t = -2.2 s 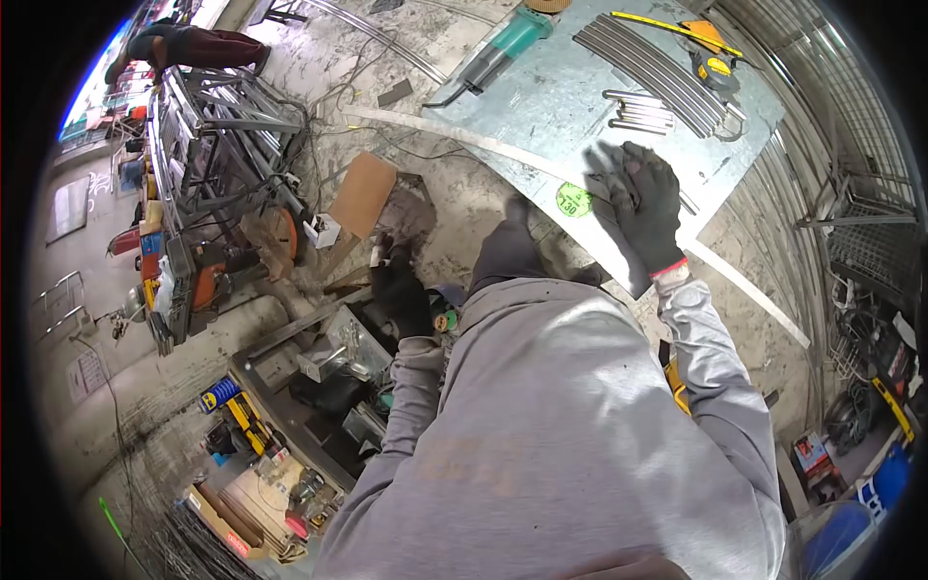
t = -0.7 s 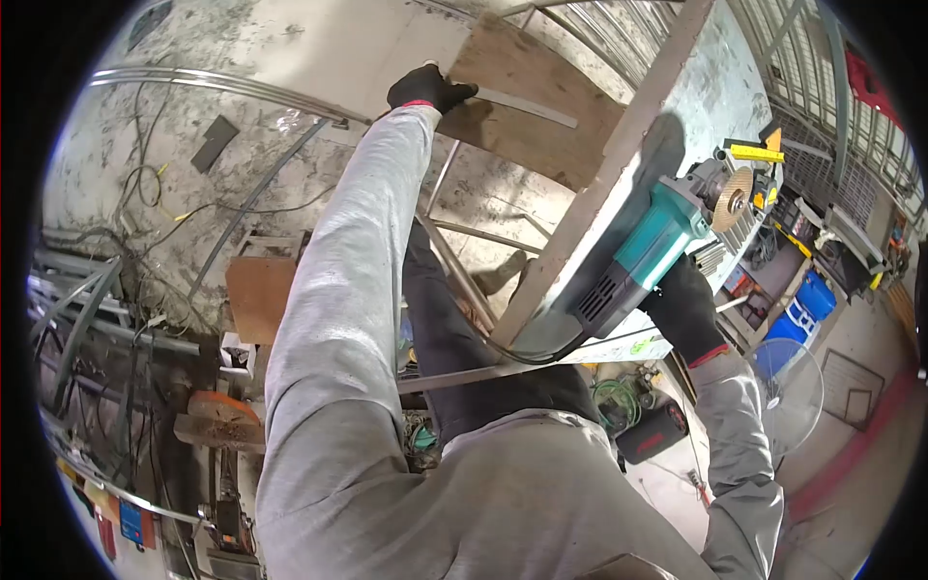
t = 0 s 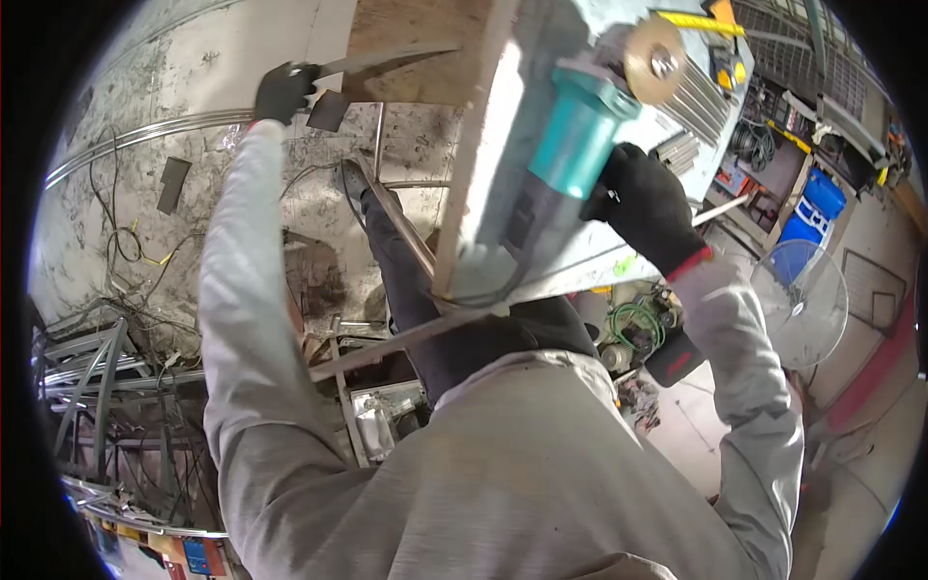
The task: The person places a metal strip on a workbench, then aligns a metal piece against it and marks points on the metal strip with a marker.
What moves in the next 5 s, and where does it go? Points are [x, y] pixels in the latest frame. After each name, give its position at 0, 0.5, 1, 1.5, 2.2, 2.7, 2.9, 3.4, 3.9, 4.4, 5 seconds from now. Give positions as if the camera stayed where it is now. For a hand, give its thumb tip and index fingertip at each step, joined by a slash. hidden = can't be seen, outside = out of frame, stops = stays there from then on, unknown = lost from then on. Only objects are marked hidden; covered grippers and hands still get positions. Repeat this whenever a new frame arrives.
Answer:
short flat metal strip: [380, 58] [149, 279] [667, 309] [672, 262] [678, 262] [642, 239] [641, 238] [645, 233] [674, 263] stops
white marker pen: hidden hidden hidden [632, 284] [622, 277] [593, 300] [555, 309] [439, 333] [614, 278] [639, 273] [626, 286]
left hand: [317, 68]/[315, 72] [139, 418]/[133, 393] [596, 331]/[588, 318] [640, 285]/[642, 271] [632, 275]/[629, 260] [607, 296]/[593, 283] [447, 332]/[430, 323] [455, 328]/[420, 315] [617, 277]/[623, 259] [642, 275]/[646, 256] [629, 288]/[631, 273]
right hand: [591, 203]/[597, 176] [604, 203]/[596, 174] [732, 254]/[702, 237] [688, 237]/[679, 222] [685, 239]/[674, 224] [681, 242]/[671, 221] [680, 238]/[667, 220] [680, 235]/[666, 221] [678, 235]/[661, 220] [677, 235]/[662, 219] [683, 237]/[669, 224]

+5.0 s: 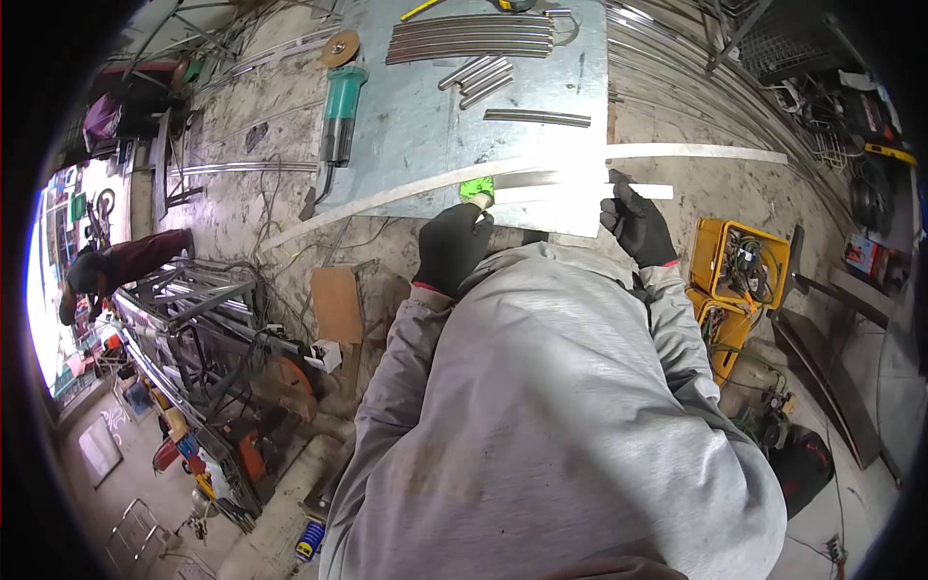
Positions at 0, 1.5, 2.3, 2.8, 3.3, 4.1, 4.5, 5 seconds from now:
short flat metal strip: [583, 191] [583, 190] [582, 188] [584, 189] [586, 182] [519, 132] [474, 134] [464, 143]
left hand: [488, 221]/[486, 202] [487, 221]/[487, 203] [483, 219]/[485, 201] [486, 231]/[479, 211] [489, 220]/[485, 194] [462, 167]/[454, 144] [429, 165]/[422, 147] [467, 188]/[430, 162]
right hand: [626, 185]/[608, 180] [624, 185]/[604, 179] [620, 187]/[608, 188] [619, 185]/[607, 184] [619, 174]/[604, 170] [538, 148]/[541, 140] [526, 181]/[523, 171] [529, 185]/[523, 171]

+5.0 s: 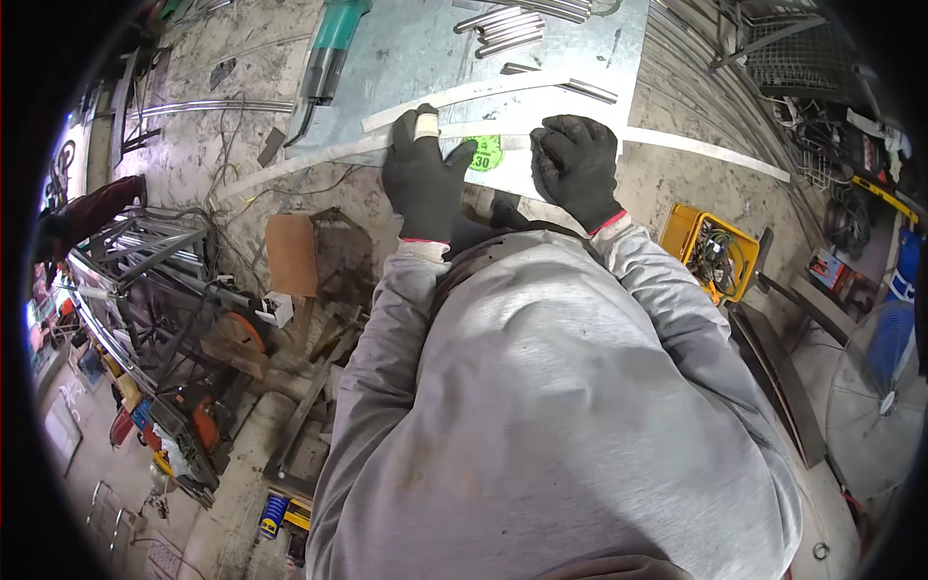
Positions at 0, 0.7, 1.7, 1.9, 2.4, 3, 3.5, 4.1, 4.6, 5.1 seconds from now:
white marker pen: hidden hidden hidden hidden hidden hidden [492, 91] [600, 111] [592, 117] [597, 121]
left hand: [471, 145]/[434, 110] [496, 145]/[454, 103] unknown

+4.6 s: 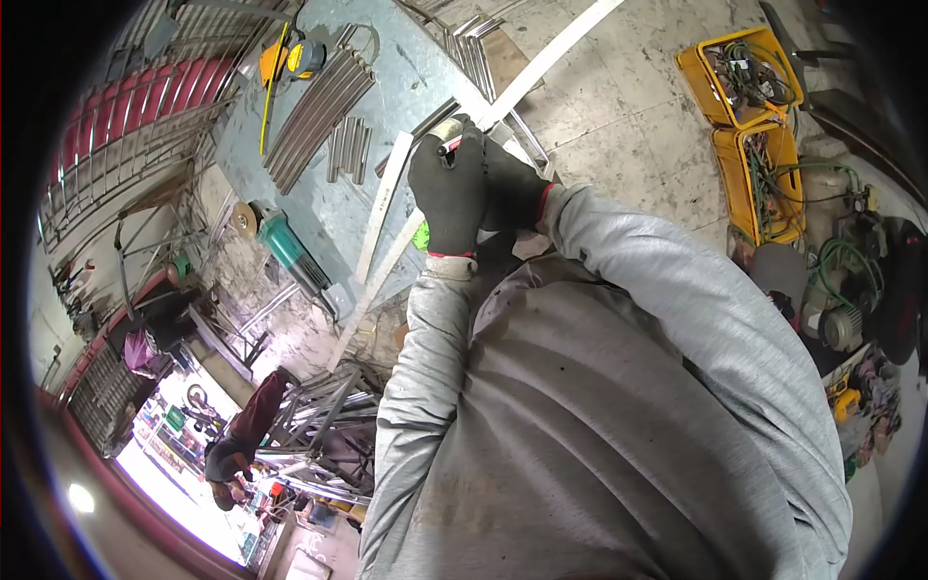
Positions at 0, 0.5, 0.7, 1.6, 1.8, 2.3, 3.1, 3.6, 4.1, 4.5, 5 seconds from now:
short flat metal strip: [380, 207] [380, 207] [380, 207] [380, 207] [380, 207] [380, 207] [382, 201] [419, 178] [497, 188] [490, 194] [500, 190]
white marker pen: [451, 145] [455, 145] [455, 146] [445, 148] [382, 195] [396, 269] [398, 243] [401, 223] [459, 238] [419, 283] [435, 268]
left hand: [466, 133]/[456, 130] [473, 134]/[462, 126] [471, 133]/[457, 126] [456, 137]/[450, 130] [371, 186]/[386, 174] [415, 265]/[404, 260] [384, 224]/[354, 215] [401, 227]/[389, 218] [458, 240]/[449, 228] [428, 279]/[415, 270] [441, 275]/[423, 260]
right hand: [449, 197]/[429, 175] [455, 194]/[433, 171] [452, 196]/[430, 172] [452, 197]/[435, 168] [460, 203]/[451, 195] [452, 204]/[440, 202] [515, 128]/[514, 127] [520, 132]/[516, 132] [552, 130]/[545, 125] [564, 122]/[553, 107] [571, 138]/[554, 118]

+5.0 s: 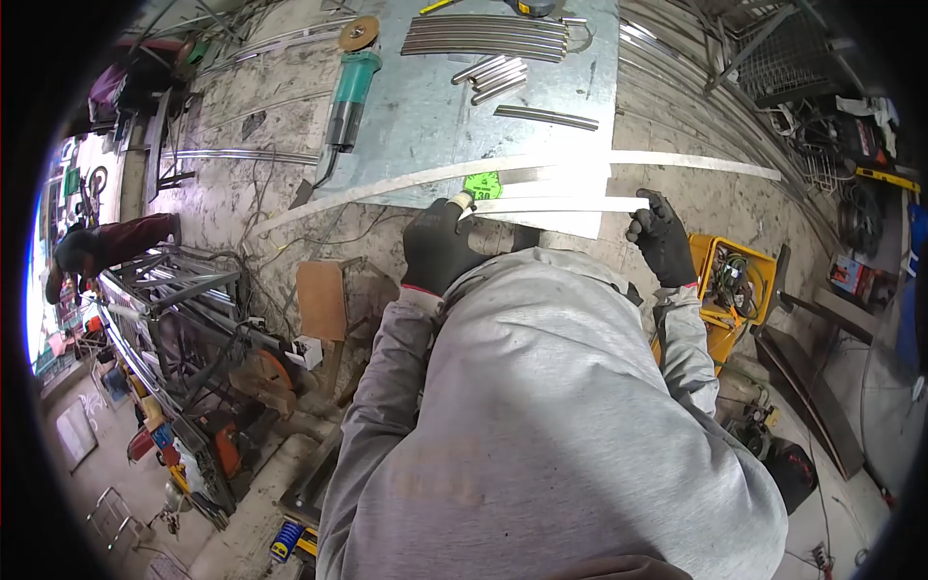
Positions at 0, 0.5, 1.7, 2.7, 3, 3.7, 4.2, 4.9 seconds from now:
short flat metal strip: [560, 204] [552, 202] [531, 215] [561, 202] [565, 199] [509, 139] [563, 191] [552, 187]
white marker pen: [465, 213] [451, 219] [419, 211] [455, 220] [455, 213] [485, 133] [468, 205] [482, 195]
left hand: [464, 223]/[463, 199] [456, 225]/[451, 200] [433, 210]/[433, 199] [465, 223]/[464, 206] [471, 217]/[470, 201] [505, 135]/[510, 142] [484, 207]/[473, 189] [499, 199]/[488, 185]
right hand: [642, 213]/[636, 194] [636, 211]/[634, 188] [649, 221]/[627, 217] [586, 208]/[596, 189] [580, 204]/[589, 185] [573, 189]/[558, 160] [594, 190]/[580, 174] [617, 194]/[619, 174]

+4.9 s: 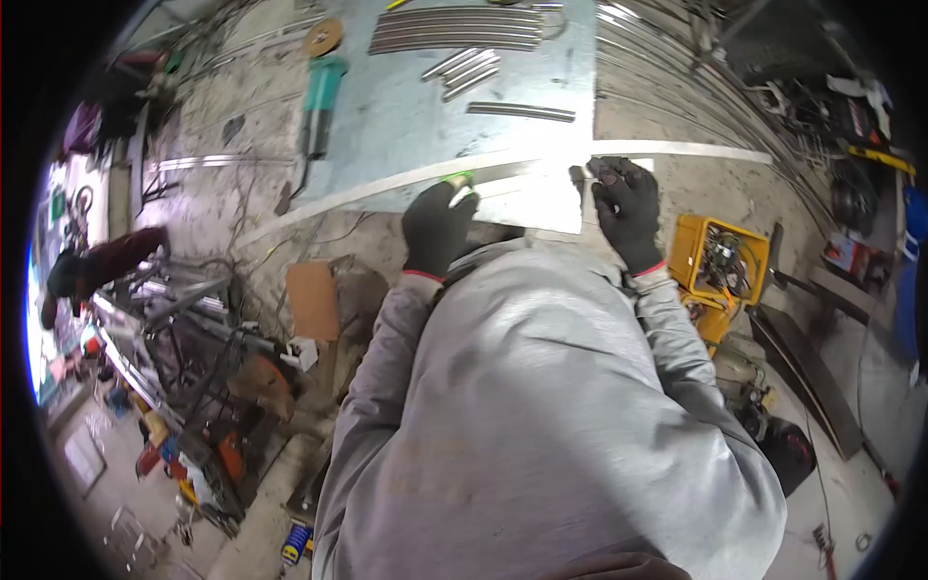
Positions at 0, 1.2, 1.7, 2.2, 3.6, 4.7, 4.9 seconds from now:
short flat metal strip: [534, 177] [560, 180] [562, 182] [565, 178] [573, 182] [587, 181] [588, 180]
white marker pen: [458, 196] [458, 196] [456, 196] hidden [537, 169] [559, 188] [560, 188]
left hand: [475, 198]/[464, 184] [475, 204]/[454, 185] [474, 202]/[454, 186] [458, 205]/[444, 186] [554, 170]/[553, 154] [575, 187]/[578, 170] [577, 188]/[579, 172]
right hand: [597, 187]/[599, 167] [608, 171]/[589, 165] stops

